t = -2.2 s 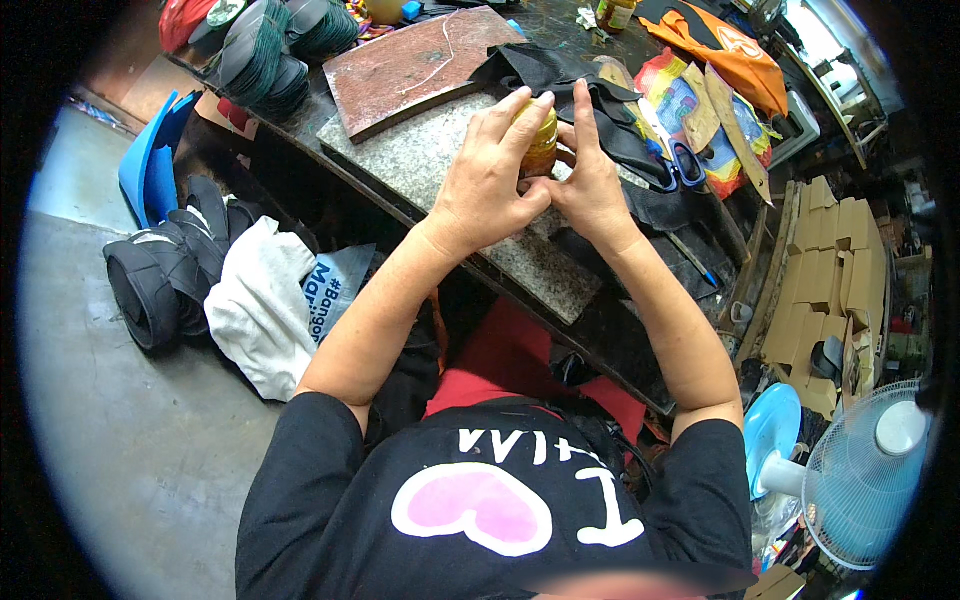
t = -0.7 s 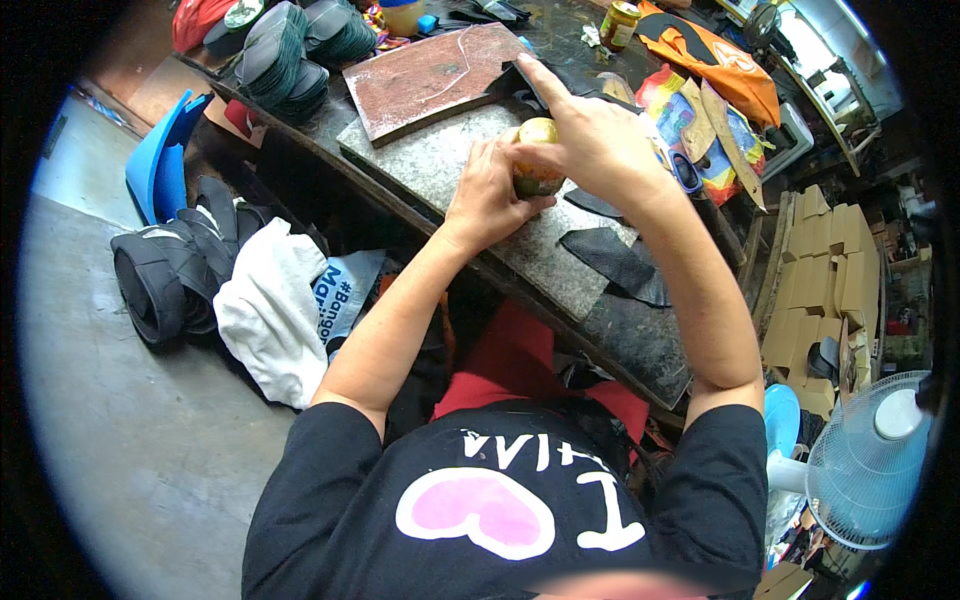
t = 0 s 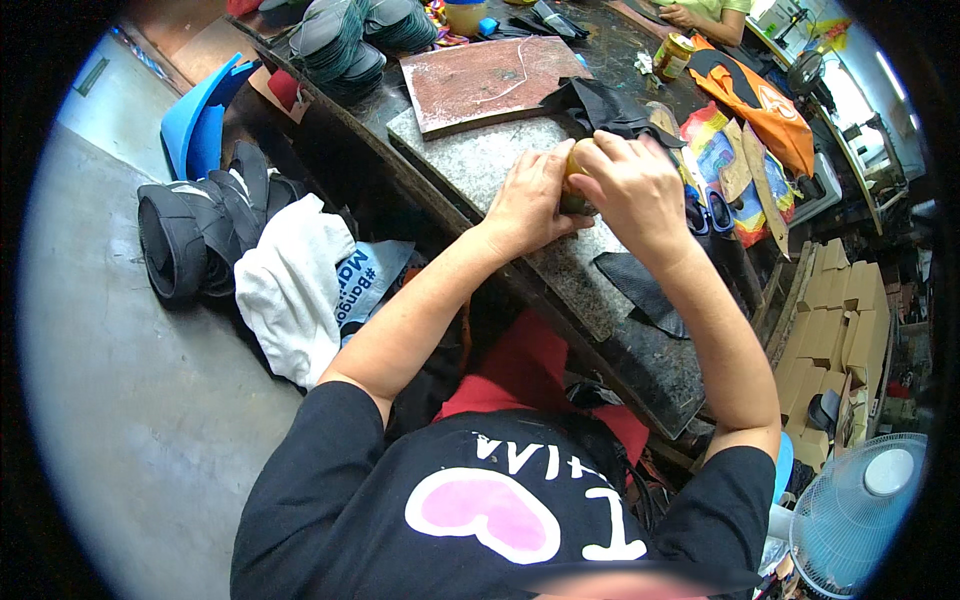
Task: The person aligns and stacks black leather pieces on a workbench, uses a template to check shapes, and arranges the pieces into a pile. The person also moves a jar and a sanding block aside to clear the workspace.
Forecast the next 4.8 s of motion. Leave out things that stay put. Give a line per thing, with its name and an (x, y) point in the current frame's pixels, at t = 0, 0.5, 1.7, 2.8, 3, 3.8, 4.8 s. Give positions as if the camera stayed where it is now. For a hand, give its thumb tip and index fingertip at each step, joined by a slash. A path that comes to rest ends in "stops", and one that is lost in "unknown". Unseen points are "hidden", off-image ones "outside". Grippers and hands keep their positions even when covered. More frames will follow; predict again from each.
glass jar with yellow lid: (578, 178) (587, 176) (607, 123) (588, 102) stops
reddish-brown sanding block: (492, 84) (497, 79) (446, 136) (261, 192) (406, 196) (490, 201) (505, 179)
thin pink string: (519, 84) (519, 84) (479, 138) (322, 229) (423, 252) (488, 231) (474, 195)
left hand: (579, 220)/(571, 141) (518, 53)/(491, 30) (379, 154)/(384, 147) (192, 285)/(180, 243) (267, 237)/(283, 202) (386, 180)/(409, 178) (425, 137)/(396, 152)
right hand: (576, 184)/(587, 144) (564, 207)/(635, 128) (584, 134)/(661, 87) (567, 117)/(635, 65) (570, 106)/(624, 45) (546, 170)/(545, 104) (541, 232)/(536, 173)

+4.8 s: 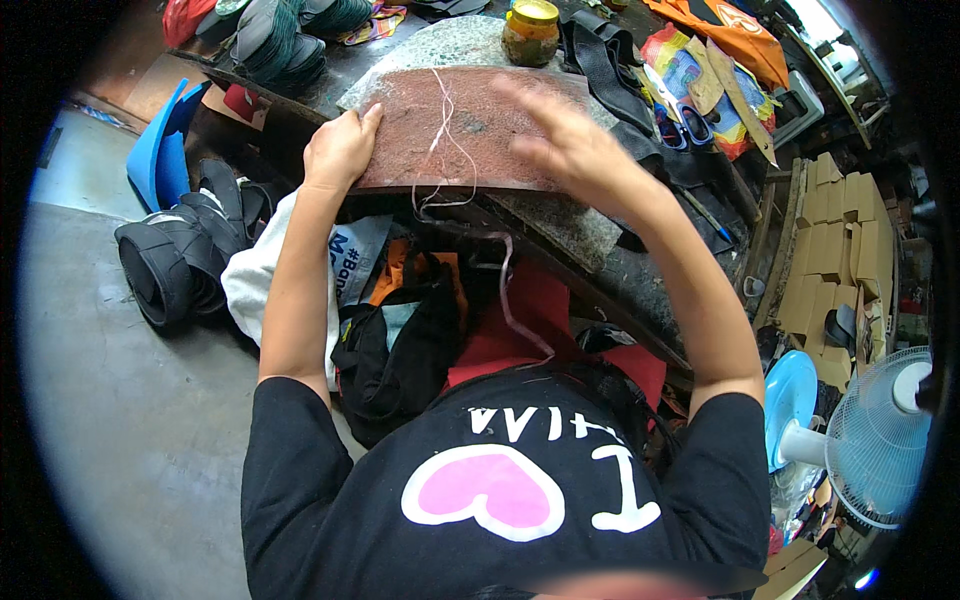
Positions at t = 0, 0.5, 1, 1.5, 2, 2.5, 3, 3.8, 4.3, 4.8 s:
reddish-brown sanding block: (468, 132) (472, 132) (448, 163) (512, 164) (499, 161) (502, 161) (492, 157) (530, 157) (498, 161) (472, 183)
thin pink string: (435, 150) (444, 146) (410, 156) (480, 150) (326, 172) hidden hidden hidden hidden hidden
left hand: (377, 107)/(353, 129) (370, 123)/(378, 135) (335, 145)/(349, 143) (474, 151)/(433, 145) (296, 171)/(285, 169) (500, 208)/(510, 160) (375, 181)/(376, 123) (410, 55)/(409, 53) (369, 135)/(366, 130) (338, 155)/(353, 143)
right hand: (506, 169)/(490, 113) (553, 219)/(545, 164) (647, 178)/(657, 123) (558, 258)/(572, 175) (559, 265)/(570, 177) (567, 263)/(589, 167) (597, 242)/(591, 176) (669, 108)/(687, 75) (553, 286)/(529, 258) (652, 171)/(646, 133)

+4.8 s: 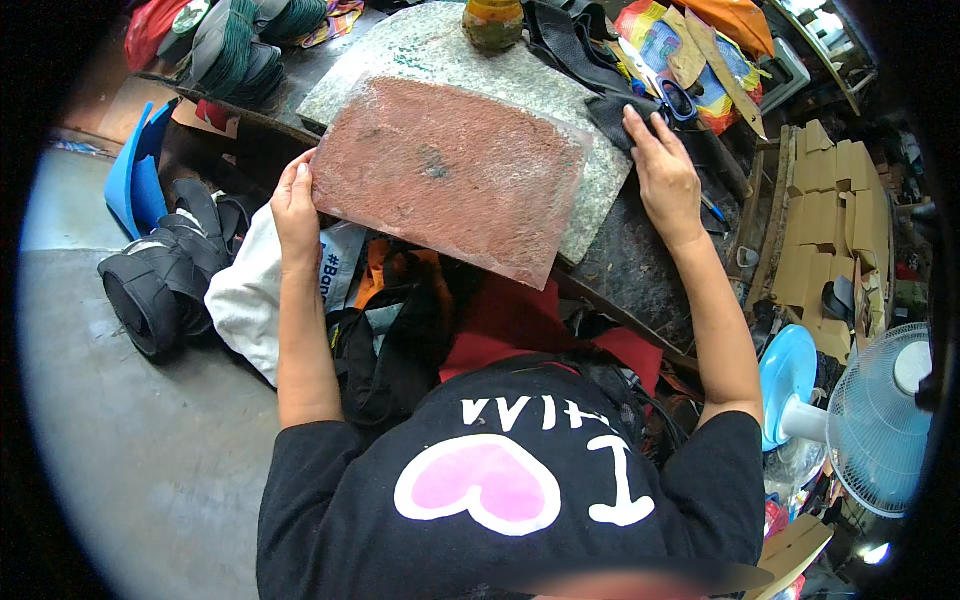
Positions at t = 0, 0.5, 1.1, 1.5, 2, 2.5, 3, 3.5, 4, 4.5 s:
glass jar with yellow lid: (492, 21) (492, 21) (492, 21) (492, 21) (492, 21) (492, 21) (492, 21) (506, 14) (471, 7) (466, 11)
reddish-brown sanding block: (447, 175) (485, 173) stops
pen with blue cap: (711, 207) (711, 207) (711, 207) (711, 207) (723, 105) (539, 57) (544, 28) hidden hidden hidden
left hand: (303, 165)/(318, 150) (301, 148)/(315, 147) (458, 185)/(459, 138) (505, 193)/(500, 161) (512, 195)/(504, 159) (514, 196)/(503, 157) (523, 198)/(512, 144) (507, 30)/outside (496, 20)/outside (533, 216)/(534, 168)
right hand: (634, 150)/(624, 112) (550, 247)/(558, 171) (670, 196)/(670, 158) (713, 196)/(712, 153) (738, 142)/(723, 93) (575, 56)/(553, 30) (567, 28)/(560, 18) (555, 65)/(548, 34) (708, 160)/(707, 140) (679, 95)/(674, 77)

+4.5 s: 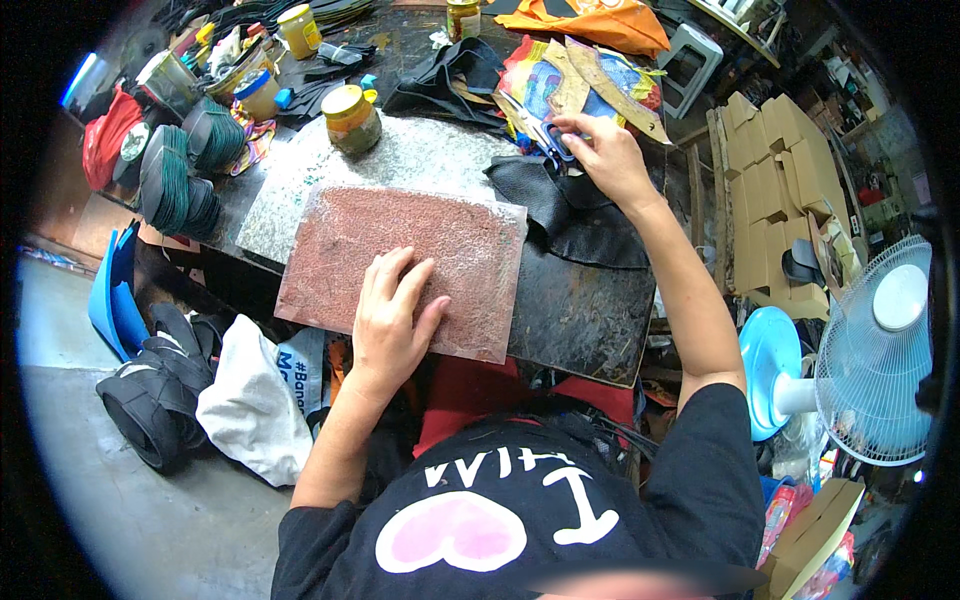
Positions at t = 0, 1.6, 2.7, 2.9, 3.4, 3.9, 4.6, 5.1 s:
left hand: (445, 301)/(433, 260) (451, 298)/(431, 259) (450, 293)/(431, 255) (451, 294)/(432, 254) (440, 293)/(431, 262) (449, 295)/(444, 265) (475, 205)/(456, 190) (503, 163)/(495, 153)
right hand: (566, 135)/(559, 117) (598, 94)/(613, 47) (576, 213)/(591, 141) (610, 171)/(620, 110) (554, 105)/(566, 50) (538, 171)/(536, 111) (611, 197)/(620, 144) (632, 244)/(638, 187)

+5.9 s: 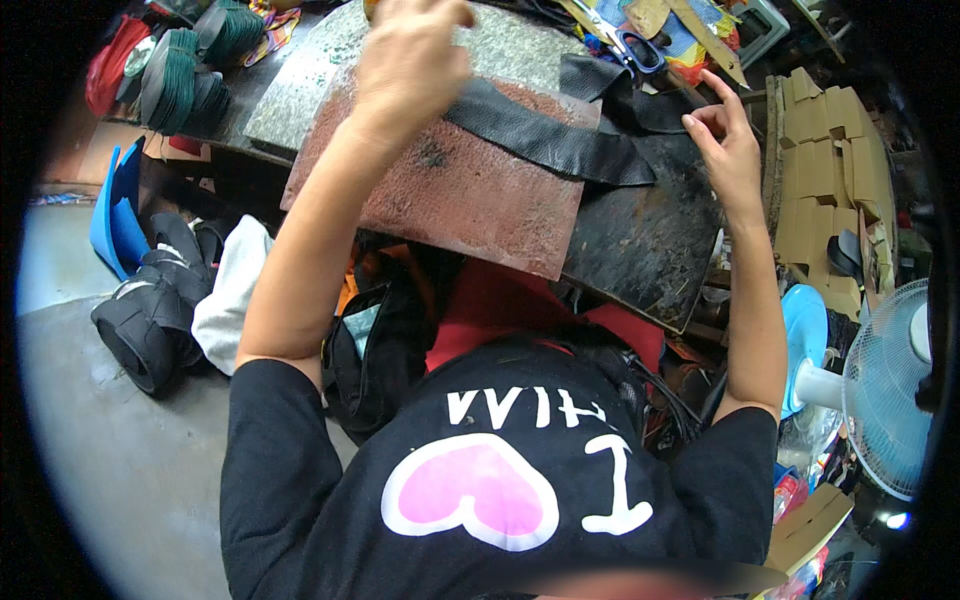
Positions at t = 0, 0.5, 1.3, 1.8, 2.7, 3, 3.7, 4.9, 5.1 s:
curved black leather strip: (627, 102) (626, 103) (547, 137) (553, 136) (555, 128) (555, 128) (555, 128) hidden hidden
curved black leather strip: hidden hidden hidden outside (582, 63) (594, 78) (577, 77) (533, 119) (533, 119)
left hand: (471, 42)/(467, 28) (610, 65)/(595, 57) (453, 88)/(450, 72) (455, 99)/(466, 86) (455, 120)/(471, 97) (583, 161)/(586, 150) (533, 41)/(546, 29) (505, 134)/(509, 126) (516, 126)/(512, 114)
right hand: (683, 119)/(699, 72) (669, 125)/(678, 67) (647, 149)/(645, 88) (642, 126)/(653, 36) (646, 60)/(639, 6) (664, 45)/outside (614, 62)/outside (621, 75)/(632, 30) (600, 46)/outside

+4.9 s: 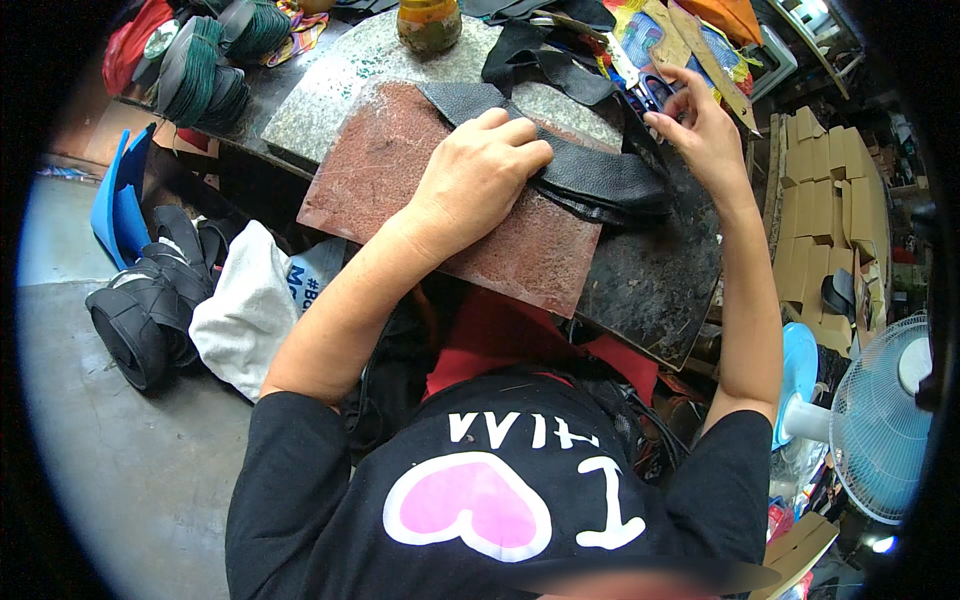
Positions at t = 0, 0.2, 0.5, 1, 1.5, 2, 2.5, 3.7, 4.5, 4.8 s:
curved black leather strip: (578, 78) (578, 82) (560, 113) (536, 132) (537, 121) (481, 230) stops
curved black leather strip: (510, 54) (510, 54) (510, 54) (510, 54) (510, 54) (510, 54) outside (560, 94) (558, 160) (558, 162)
left hand: (528, 169)/(533, 161) (541, 163)/(538, 150) (545, 114)/(535, 121) (491, 78)/(507, 72) (467, 48)/(479, 19) (409, 162)/(405, 104) (467, 150)/(448, 94) (423, 39)/(431, 27) (520, 166)/(527, 146) (522, 163)/(527, 146)
right hand: (642, 118)/(655, 73) (623, 87)/(623, 30) (605, 120)/(578, 41) (635, 179)/(642, 116) (615, 168)/(608, 69) (571, 119)/(555, 57) outside (668, 111)/(671, 51) (588, 47)/(582, 2) (512, 24)/outside

